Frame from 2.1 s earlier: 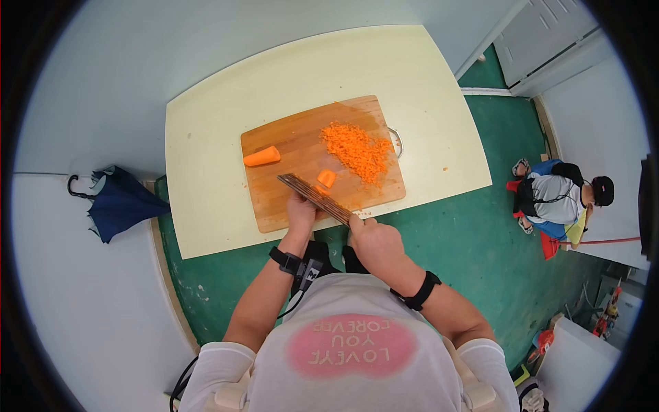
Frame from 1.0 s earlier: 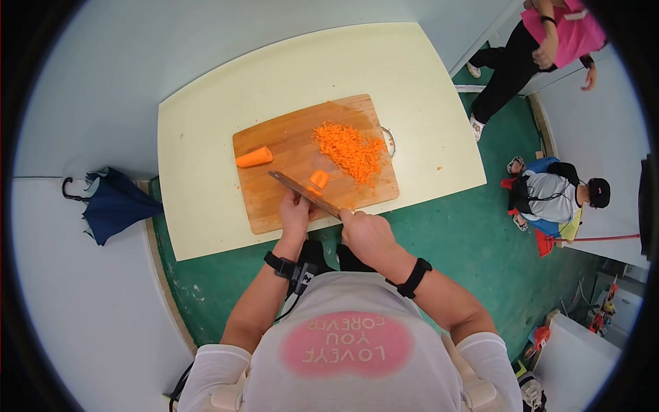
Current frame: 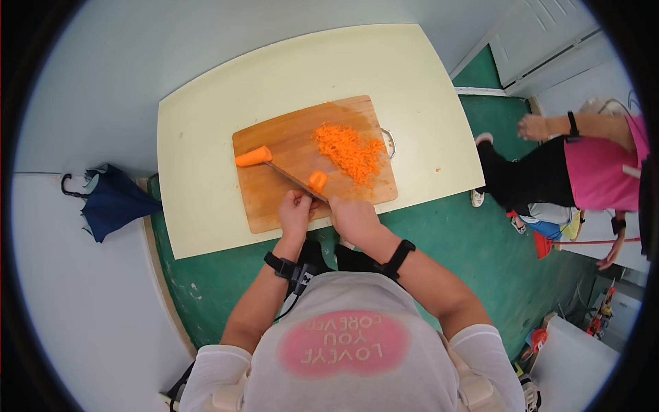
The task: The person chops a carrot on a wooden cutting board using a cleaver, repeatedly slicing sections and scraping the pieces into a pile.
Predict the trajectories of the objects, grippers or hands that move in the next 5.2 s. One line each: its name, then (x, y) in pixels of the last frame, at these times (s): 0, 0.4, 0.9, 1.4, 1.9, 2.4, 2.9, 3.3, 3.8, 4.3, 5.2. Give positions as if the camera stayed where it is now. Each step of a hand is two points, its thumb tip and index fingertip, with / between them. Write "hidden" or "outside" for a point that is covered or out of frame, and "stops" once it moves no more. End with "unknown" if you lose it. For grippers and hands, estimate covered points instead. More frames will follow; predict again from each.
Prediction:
cleaver with dark patterned blade: (301, 184) (300, 184) (302, 181) (301, 175) (300, 177) (303, 188) (305, 185) (305, 182) (302, 181) (298, 178) (314, 178)
right hand: (335, 213)/(339, 209) (336, 212)/(337, 209) (334, 211)/(337, 208) (327, 207)/(330, 202) (328, 210)/(331, 205) (337, 228)/(340, 224) (336, 222)/(339, 220) (335, 219)/(338, 216) (331, 217)/(334, 212) (326, 212)/(329, 206) (341, 218)/(343, 208)

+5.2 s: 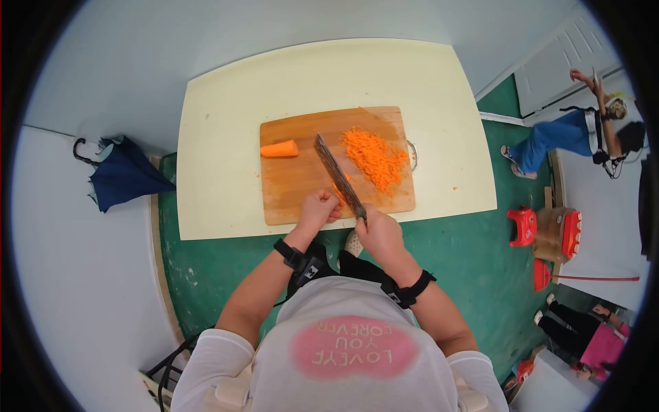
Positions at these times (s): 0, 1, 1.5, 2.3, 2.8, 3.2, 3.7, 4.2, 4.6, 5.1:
cleaver with dark patterned blade: (341, 178) (335, 178) (332, 177) (328, 179) (328, 180) (356, 163) (375, 176) (370, 186) (378, 188) (371, 170)
small stack of carrot slices: hidden hidden hidden hidden hidden hidden hidden hidden (337, 207) (326, 194)
left hand: (336, 197)/(337, 202) (335, 197)/(337, 203) (334, 197)/(336, 203) (333, 200)/(335, 204) (334, 200)/(335, 205) (336, 201)/(334, 201) (343, 201)/(351, 188) (337, 205)/(350, 192) (333, 210)/(334, 202) (326, 200)/(328, 186)
right hand: (362, 221)/(364, 211) (359, 216)/(363, 212) (355, 213)/(360, 212) (352, 217)/(357, 214) (349, 217)/(354, 214) (374, 203)/(377, 194) (388, 218)/(391, 208) (379, 227)/(380, 225) (382, 230)/(383, 226) (376, 211)/(379, 209)

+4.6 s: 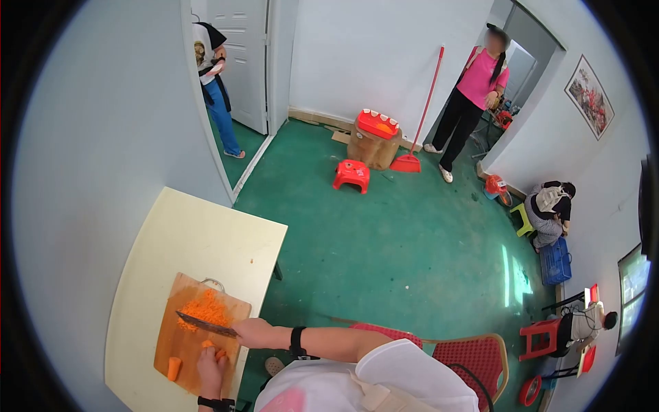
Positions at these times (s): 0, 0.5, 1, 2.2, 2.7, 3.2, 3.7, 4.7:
cleaver with dark patterned blade: (209, 325) (201, 321) (202, 323) (199, 335) (200, 334) (198, 335) (195, 343) (191, 342)
small stack of carrot slices: (220, 355) (207, 357) hidden (203, 356) stops
left hand: (222, 359)/(216, 355) (213, 358)/(206, 352) (212, 347)/(202, 336) (199, 347)/(197, 341) (199, 347)/(194, 338) (200, 348)/(196, 343) (204, 348)/(201, 342) (206, 350)/(202, 343)
right hand: (240, 337)/(241, 334) (227, 334)/(230, 330) (228, 337)/(230, 331) (228, 344)/(232, 342) (229, 346)/(232, 343) (228, 347)/(231, 344) (229, 353)/(229, 349) (224, 349)/(223, 346)

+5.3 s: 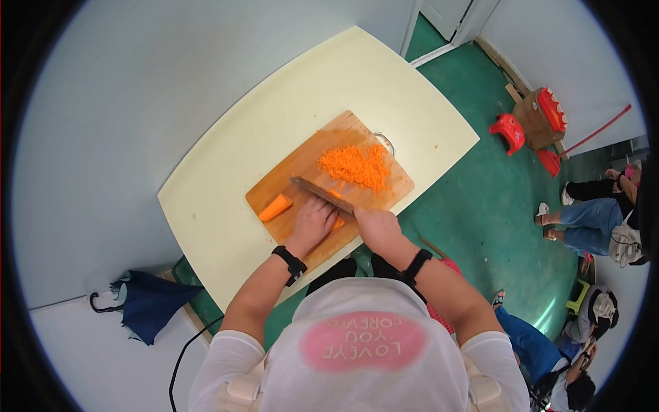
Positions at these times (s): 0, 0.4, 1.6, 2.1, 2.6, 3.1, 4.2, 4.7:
right hand: (363, 222)/(363, 219) (363, 224)/(364, 221) (361, 222)/(361, 220) (358, 220)/(360, 218) (357, 219)/(358, 216) (356, 219)/(359, 217) (352, 217)/(355, 215) (352, 210)/(356, 209)

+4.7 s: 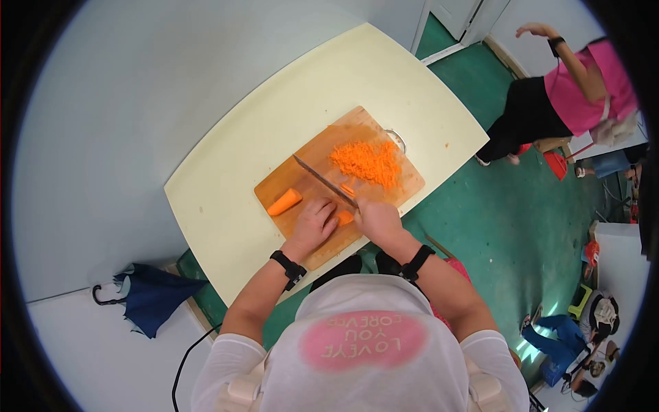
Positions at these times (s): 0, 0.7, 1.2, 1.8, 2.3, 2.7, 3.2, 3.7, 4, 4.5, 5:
cleaver with dark patterned blade: (327, 182) (344, 167) (368, 171) (367, 177) (363, 186) (360, 182) (351, 182) (350, 179) (350, 179) (356, 177) (366, 174)
left hand: (337, 220)/(334, 206) (342, 200)/(339, 186) (344, 188)/(347, 183) (345, 204)/(351, 194) (350, 199)/(347, 187) (349, 195)/(344, 185) (350, 194)/(346, 189) (353, 203)/(342, 189) (337, 216)/(324, 200) (336, 230)/(328, 213) (351, 233)/(340, 221)
right hand: (359, 212)/(363, 211) (374, 203)/(377, 196) (395, 207)/(396, 204) (394, 215)/(396, 212) (390, 220)/(391, 216) (390, 212)/(392, 210) (385, 205)/(384, 201) (385, 204)/(387, 202) (384, 205)/(386, 200) (387, 202)/(386, 192) (392, 194)/(391, 189)

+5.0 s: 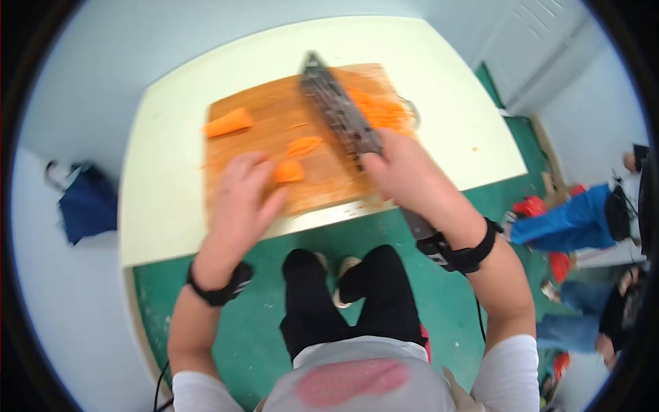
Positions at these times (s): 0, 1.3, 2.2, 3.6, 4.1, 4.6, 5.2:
cleaver with dark patterned blade: (340, 108) (348, 112) (327, 120) (307, 122) (307, 120) (309, 124) (303, 120)
small carrot chunk in slices: (303, 145) (321, 144) hidden hidden hidden hidden hidden
left hand: (278, 195)/(270, 166) (317, 152)/(309, 142) (331, 164)/(330, 160) (328, 166)/(330, 158) (331, 165)/(329, 160) (326, 165)/(325, 162) (325, 165)/(324, 162)
right hand: (370, 156)/(372, 155) (375, 158)/(373, 153) (361, 168)/(366, 167) (350, 170)/(357, 165) (348, 172)/(354, 164) (351, 171)/(360, 168) (343, 167)/(350, 162)

